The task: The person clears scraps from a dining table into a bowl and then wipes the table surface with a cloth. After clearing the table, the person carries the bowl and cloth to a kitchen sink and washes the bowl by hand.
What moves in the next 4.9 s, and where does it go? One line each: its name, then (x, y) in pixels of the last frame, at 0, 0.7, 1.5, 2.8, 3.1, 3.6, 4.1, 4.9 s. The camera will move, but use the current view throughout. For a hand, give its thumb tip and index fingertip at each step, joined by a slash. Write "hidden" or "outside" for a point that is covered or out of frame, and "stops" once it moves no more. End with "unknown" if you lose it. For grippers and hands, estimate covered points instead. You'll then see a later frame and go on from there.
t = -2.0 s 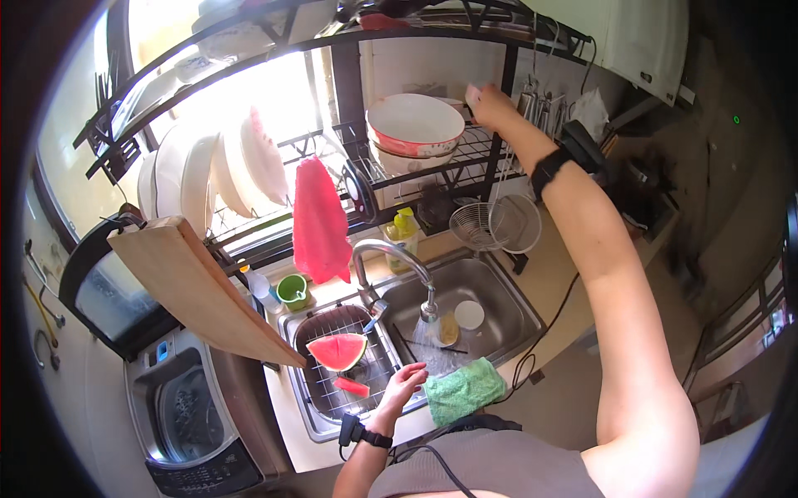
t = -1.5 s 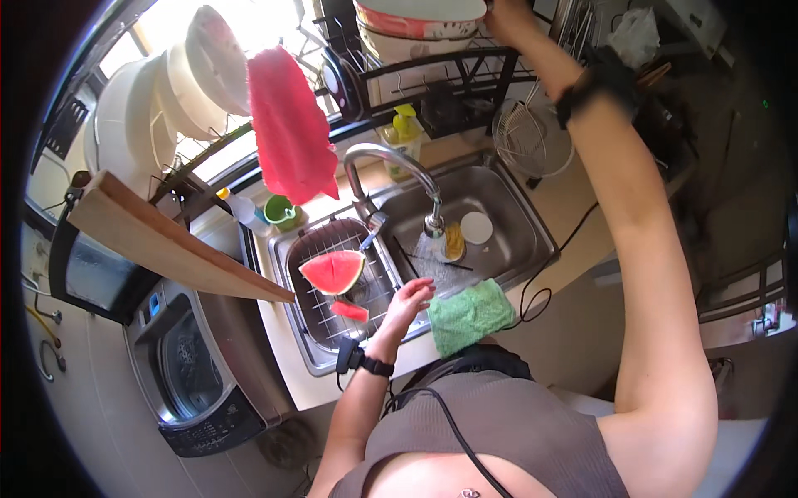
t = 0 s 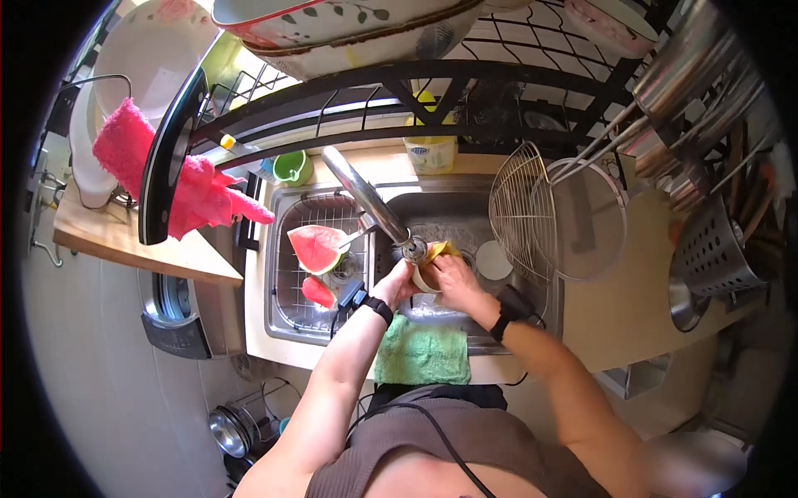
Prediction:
small white bowl: (426, 274) (428, 268) (419, 259) (426, 258) (434, 262) (430, 261) (437, 262) (416, 266)
yellow dishcloth: (438, 255) (464, 278) (442, 255) (435, 273) (451, 271) (445, 254) (448, 261) (496, 291)
left hand: (428, 244)/(441, 252) (421, 248)/(432, 251) (414, 250)/(420, 245) (432, 249)/(437, 245) (433, 242)/(439, 244) (428, 238)/(443, 246) (438, 244)/(445, 245) (395, 251)/(397, 246)
right hand: (440, 285)/(427, 258) (456, 256)/(454, 252) (415, 260)/(424, 245) (428, 252)/(422, 247) (457, 276)/(459, 270) (433, 260)/(434, 244) (427, 259)/(423, 259) (426, 251)/(418, 252)

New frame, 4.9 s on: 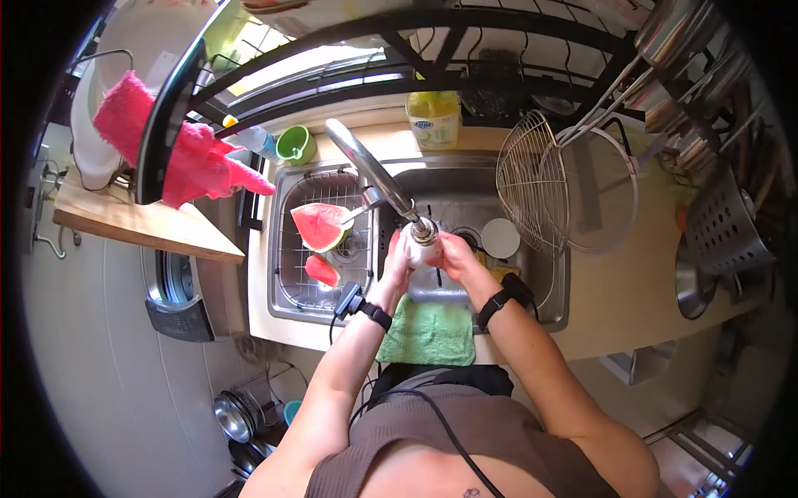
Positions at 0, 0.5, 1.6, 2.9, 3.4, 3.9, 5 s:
small white bowl: (421, 247) (463, 299) outside hidden hidden hidden hidden
white bowl with blue pattern: (500, 238) (500, 238) (500, 238) (424, 242) (444, 253) (432, 256) (443, 237)
yellow dishcloth: (501, 270) (501, 270) (501, 270) (492, 234) (447, 257) (445, 260) (469, 233)
left hand: (401, 231)/(403, 227) (416, 262)/(409, 244) (416, 270)/(427, 264) (436, 232)/(437, 229) (432, 224)/(449, 237) (432, 225)/(442, 231) (438, 247)/(435, 234)
right hand: (432, 231)/(423, 232) (484, 271)/(477, 277) outside (485, 251)/(486, 234) (439, 253)/(432, 241) (437, 237)/(428, 233) (465, 238)/(466, 221)

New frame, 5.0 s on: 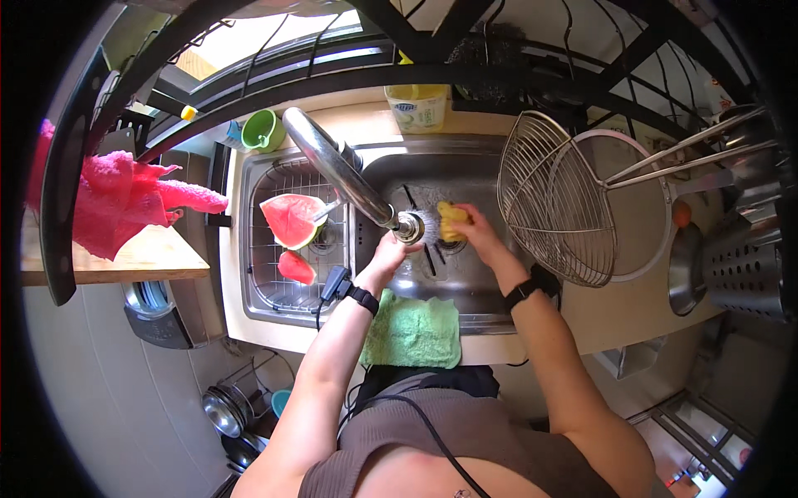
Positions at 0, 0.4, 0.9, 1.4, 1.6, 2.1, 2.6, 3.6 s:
white bowl with blue pattern: (423, 227) (421, 239) (429, 235) (425, 242) (420, 229) (424, 235) (445, 226) (425, 295)
yellow dishcloth: (451, 222) (421, 206) (425, 217) (431, 232) (434, 218) (446, 222) (483, 252) (483, 252)
left hand: (418, 237)/(415, 222) (431, 245)/(432, 223) (404, 217)/(425, 215) (411, 218)/(431, 223) (415, 210)/(429, 210) (412, 223)/(424, 220) (430, 205)/(447, 207) (417, 218)/(428, 215)
right hand: (448, 225)/(448, 206) (421, 198)/(426, 192) (448, 199)/(440, 211) (425, 242)/(430, 223) (434, 233)/(428, 213) (418, 245)/(421, 236) (474, 259)/(477, 239) (461, 315)/(460, 309)

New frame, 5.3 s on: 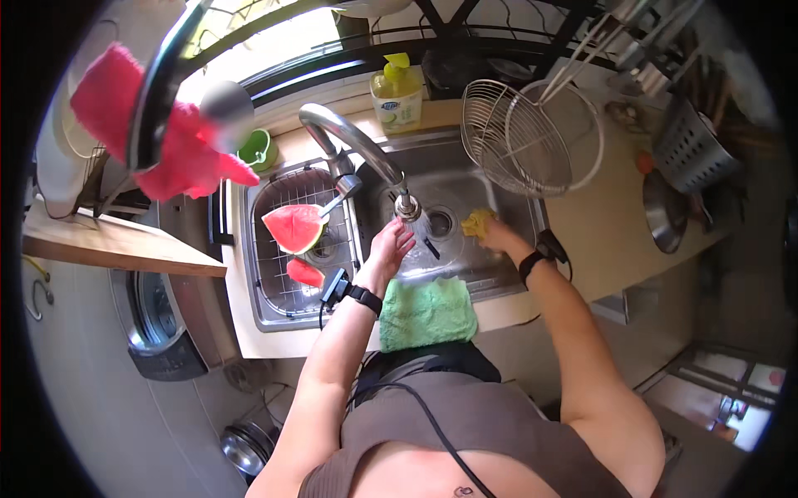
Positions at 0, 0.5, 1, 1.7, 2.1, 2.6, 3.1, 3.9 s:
yellow dishcloth: (476, 224) (435, 228) (417, 209) (413, 241) (410, 236) (428, 234) (438, 227) (458, 261)
left hand: (400, 221)/(403, 215) (396, 214)/(405, 212) (409, 198)/(412, 202) (408, 223)/(413, 215) (397, 203)/(408, 205) (429, 219)/(437, 223) (467, 236)/(459, 242) (422, 248)/(406, 227)
right hand: (475, 243)/(475, 224) (445, 212)/(442, 209) (420, 218)/(424, 207) (395, 219)/(392, 227) (411, 236)/(404, 220) (427, 207)/(421, 207) (429, 222)/(419, 217) (456, 237)/(452, 230)

